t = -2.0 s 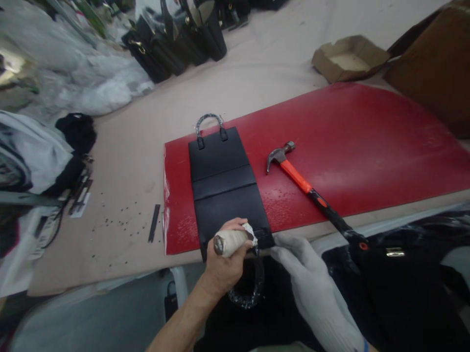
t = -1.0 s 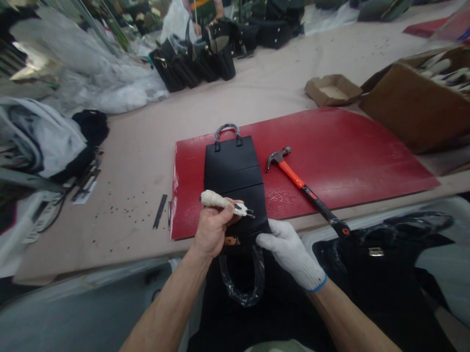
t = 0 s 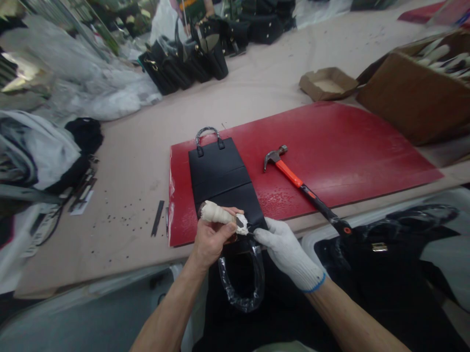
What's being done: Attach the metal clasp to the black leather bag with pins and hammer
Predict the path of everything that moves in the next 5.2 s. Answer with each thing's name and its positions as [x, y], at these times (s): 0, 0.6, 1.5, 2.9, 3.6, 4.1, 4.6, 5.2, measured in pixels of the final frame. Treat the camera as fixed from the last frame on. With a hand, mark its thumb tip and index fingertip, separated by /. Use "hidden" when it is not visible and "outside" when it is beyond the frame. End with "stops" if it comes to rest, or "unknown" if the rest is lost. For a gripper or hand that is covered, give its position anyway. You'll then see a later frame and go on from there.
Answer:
black leather bag: [222, 191] [222, 190] [222, 189] [213, 175] stops
claw hammer with orange and black handle: [303, 187] [303, 187] [303, 187] [300, 191] [311, 191] [376, 173] [345, 190] [293, 188]
white tape-wrapped two-prong punch: [222, 216] [222, 215] [225, 210] [233, 191] [237, 189] [241, 186] stops
left hand: [236, 223]/[234, 216] [237, 222]/[234, 215] [240, 215]/[237, 210] [240, 199]/[241, 193] [242, 198]/[243, 196] stops
right hand: [253, 232]/[249, 231] [251, 232]/[249, 232] [253, 234]/[246, 226] [304, 198]/[306, 189] [302, 192]/[297, 189] [351, 178]/[336, 186] [334, 189]/[332, 199] [263, 205]/[258, 189]

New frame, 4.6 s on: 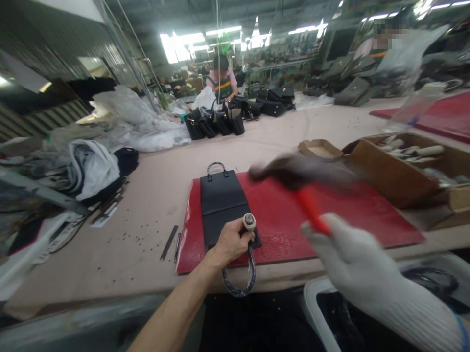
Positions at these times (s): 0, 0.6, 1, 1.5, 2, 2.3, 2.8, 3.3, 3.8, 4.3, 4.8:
claw hammer with orange and black handle: [327, 235] [293, 231] stops
white tape-wrapped two-prong punch: [249, 224] [248, 223] [218, 212] [143, 238] [142, 244] stops
left hand: [250, 235]/[251, 234] [251, 234]/[250, 232] [229, 217]/[228, 214] [143, 249]/[137, 256] [227, 247]/[227, 245] [224, 252]/[227, 253] [221, 261]/[227, 258] [228, 268]/[225, 252] [220, 261]/[221, 257] [217, 259]/[218, 264] [217, 262]/[219, 258]
right hand: [315, 231]/[317, 240] [266, 243]/[263, 227] [257, 246]/[253, 231] [257, 246]/[254, 230] [253, 240]/[244, 233] [260, 240]/[253, 238] [265, 243]/[260, 246] [253, 254]/[252, 248] [253, 249]/[247, 242] [254, 248]/[248, 242] [254, 243]/[250, 236]

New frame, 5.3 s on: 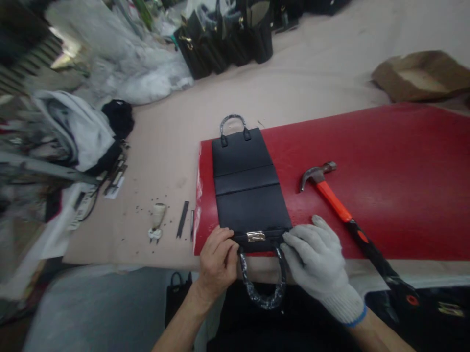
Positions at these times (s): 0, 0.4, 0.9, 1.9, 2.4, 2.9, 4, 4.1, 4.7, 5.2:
flat dark metal chisel: [182, 219] [182, 219] [182, 219] [182, 219] [185, 210] [180, 210] [197, 216] [201, 217] [224, 230] [230, 231]
left hand: [232, 244]/[237, 245] [181, 224]/[184, 223] [235, 240]/[239, 241] [192, 240]/[198, 232] [186, 215]/[181, 213] [184, 214]/[180, 217] [203, 217]/[199, 213] [207, 220]/[205, 216] [232, 233]/[232, 227] [237, 234]/[239, 228]
right hand: [288, 242]/[286, 239] [286, 238]/[283, 232] [280, 232]/[272, 229] [276, 247]/[272, 227] [269, 244]/[275, 219] stops

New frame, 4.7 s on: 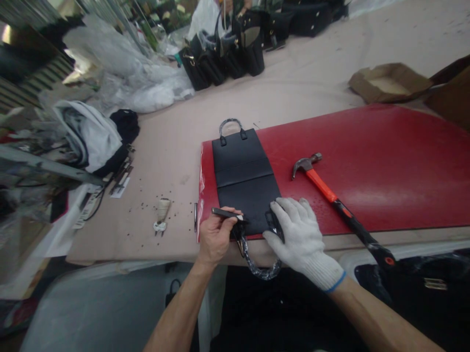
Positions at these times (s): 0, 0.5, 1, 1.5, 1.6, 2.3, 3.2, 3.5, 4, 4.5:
claw hammer with orange and black handle: [336, 200] [336, 200] [336, 200] [336, 200] [336, 200] [335, 204] [325, 247] [383, 265] [352, 233] [290, 205]
flat dark metal chisel: [226, 214] [231, 216] [233, 219] [234, 219] [235, 218] [243, 218] [246, 212] [247, 211] [247, 214] [244, 214]
left hand: [233, 216]/[234, 211] [238, 218]/[239, 214] [239, 220]/[241, 215] [241, 220]/[243, 216] [242, 220]/[244, 216] [247, 221]/[251, 218] stops

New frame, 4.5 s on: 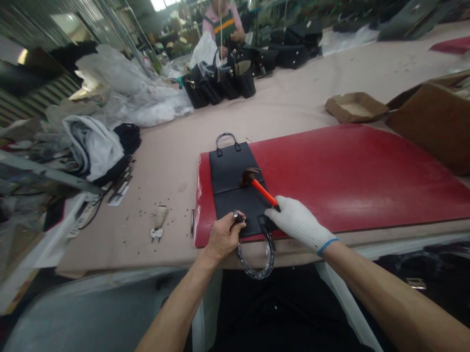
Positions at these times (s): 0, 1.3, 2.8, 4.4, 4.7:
claw hammer with orange and black handle: [280, 208] [280, 211] [304, 201] [321, 200] [321, 200]
flat dark metal chisel: [239, 217] [234, 219] [246, 217] [247, 217] [250, 225]
left hand: [242, 222]/[245, 218] [240, 221]/[243, 218] [247, 222]/[251, 219] [254, 222]/[257, 215] [249, 222]/[249, 220]
right hand: [268, 210]/[274, 212] [269, 209]/[276, 214] [290, 198]/[298, 214] unknown

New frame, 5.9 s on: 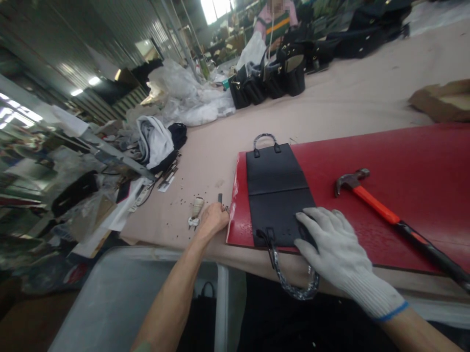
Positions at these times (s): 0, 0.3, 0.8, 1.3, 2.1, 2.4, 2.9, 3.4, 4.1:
claw hammer with orange and black handle: [398, 222] [398, 222] [398, 222] [398, 222] [398, 222] [398, 223] [414, 231] [461, 276] [415, 261]
thin round metal punch: [226, 209] [235, 207] [276, 218] [277, 219] [279, 222] [282, 224] stops
left hand: [221, 212]/[222, 216] [235, 202]/[229, 201] [277, 215]/[275, 216] [276, 217]/[273, 217] [278, 224]/[284, 225] [281, 225]/[287, 227] [284, 227]/[290, 229] stops
right hand: [299, 235]/[297, 216] [299, 237]/[297, 216] [298, 237]/[296, 216] [299, 238]/[297, 217] [305, 238]/[302, 218] [377, 225]/[386, 212] [398, 220]/[392, 226] [393, 266]/[393, 277] [388, 255]/[398, 265]

